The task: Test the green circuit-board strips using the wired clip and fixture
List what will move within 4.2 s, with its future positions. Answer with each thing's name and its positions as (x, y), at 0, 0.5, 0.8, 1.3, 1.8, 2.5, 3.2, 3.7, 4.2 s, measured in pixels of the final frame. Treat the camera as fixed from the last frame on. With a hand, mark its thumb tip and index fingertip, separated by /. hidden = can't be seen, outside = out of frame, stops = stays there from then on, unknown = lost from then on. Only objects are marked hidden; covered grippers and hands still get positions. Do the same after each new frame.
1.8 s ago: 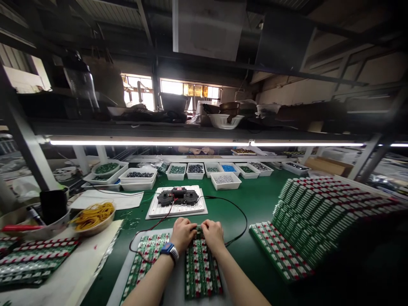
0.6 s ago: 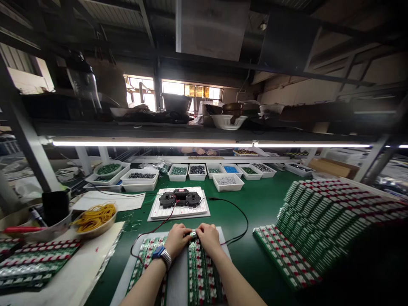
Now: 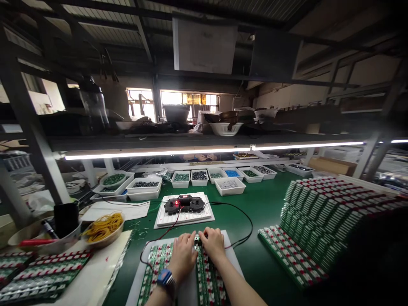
left hand: (194, 253)/(198, 237) (192, 245)/(196, 239) (196, 240)/(198, 238) (196, 240)/(198, 237) (197, 245)/(199, 241) stops
right hand: (202, 232)/(203, 237) (204, 231)/(203, 236) (204, 232)/(203, 237) (205, 234)/(203, 238) (206, 239)/(204, 242) stops

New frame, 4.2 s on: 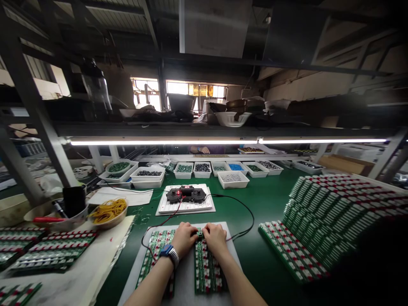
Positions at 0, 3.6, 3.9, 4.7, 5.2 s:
wired test clip: (200, 232) (197, 241) (199, 237) (200, 244) (201, 246)
left hand: (197, 235)/(198, 233) (189, 249)/(190, 249) (195, 241)/(198, 236) (195, 248)/(199, 244) (195, 248)/(200, 244)
right hand: (205, 228)/(204, 232) (206, 234)/(204, 239) (206, 234)/(204, 238) (206, 239)/(203, 245) (206, 242)/(204, 247)

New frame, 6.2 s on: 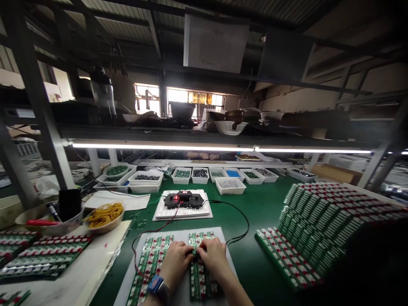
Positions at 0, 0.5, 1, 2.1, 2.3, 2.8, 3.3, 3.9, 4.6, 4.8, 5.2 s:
wired test clip: (195, 252) (195, 252) (196, 252) (196, 258) (195, 259) (196, 260) (196, 258) (197, 259) (197, 267) stops
left hand: (191, 254)/(195, 251) (190, 254)/(194, 251) (191, 254)/(194, 251) (190, 262)/(195, 258) (190, 263)/(194, 260) (190, 262)/(195, 258) (190, 263)/(195, 256) (192, 261)/(195, 257) (191, 273)/(196, 268) stops
right hand: (200, 247)/(198, 252) (203, 245)/(199, 252) (201, 246)/(199, 253) (202, 253)/(199, 260) (196, 251)/(199, 258) (202, 251)/(200, 258) (202, 252)/(200, 259) (202, 253)/(200, 258) (203, 263)/(200, 268) (203, 262)/(200, 267) (197, 263)/(200, 267)

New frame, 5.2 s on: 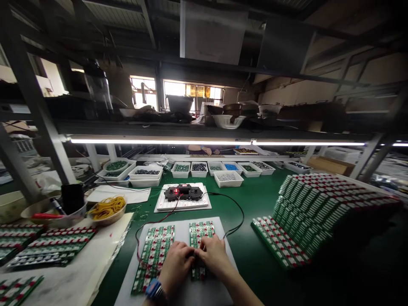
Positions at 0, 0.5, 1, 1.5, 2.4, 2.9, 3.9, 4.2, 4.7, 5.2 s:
wired test clip: (195, 253) (197, 253) (198, 254) (198, 254) (198, 264) (196, 262) (197, 262) (198, 261) (199, 265) (198, 272)
left hand: (192, 257)/(196, 254) (191, 257)/(196, 253) (192, 257)/(196, 253) (192, 257)/(196, 253) (193, 265)/(197, 260) (193, 266)/(196, 264) (193, 266)/(197, 262) (193, 266)/(197, 261) (193, 265)/(198, 259) (192, 277)/(198, 269)
right hand: (197, 248)/(200, 252) (202, 247)/(201, 253) (203, 247)/(201, 253) (203, 248)/(200, 253) (203, 255)/(201, 261) (198, 257)/(201, 262) (203, 254)/(202, 261) (204, 256)/(203, 262) (204, 257)/(201, 261) (206, 267)/(203, 273)

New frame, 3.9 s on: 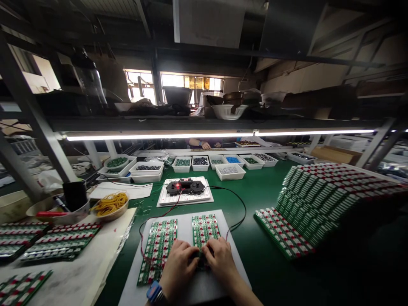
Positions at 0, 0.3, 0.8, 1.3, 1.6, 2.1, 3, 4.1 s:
wired test clip: (200, 253) (201, 253) (202, 257) (202, 263) (202, 263) (201, 263) (202, 261) (175, 258)
left hand: (197, 257)/(200, 253) (197, 258)/(200, 252) (196, 256)/(201, 250) (196, 268)/(202, 260) (196, 268)/(201, 261) (197, 269)/(202, 263) (192, 272)/(202, 259) (167, 265)/(176, 256)
right hand: (206, 246)/(205, 253) (207, 247)/(206, 254) (207, 249)/(204, 252) (209, 258)/(206, 264) (208, 257)/(206, 262) (204, 256)/(208, 263) (207, 256)/(207, 262) (181, 253)/(177, 257)

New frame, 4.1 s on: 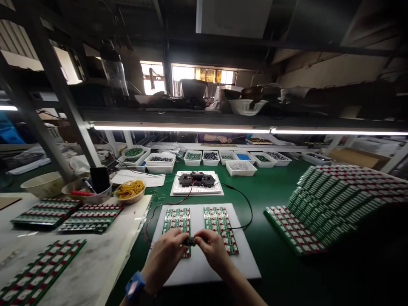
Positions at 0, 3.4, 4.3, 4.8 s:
wired test clip: (191, 241) (183, 251) (186, 252) (186, 243)
left hand: (183, 246)/(191, 239) (175, 261)/(181, 246) (176, 259)/(186, 252) (180, 246)/(184, 238)
right hand: (196, 238)/(192, 241) (192, 245)/(192, 250) (190, 249)/(189, 251) (191, 237)/(189, 241)

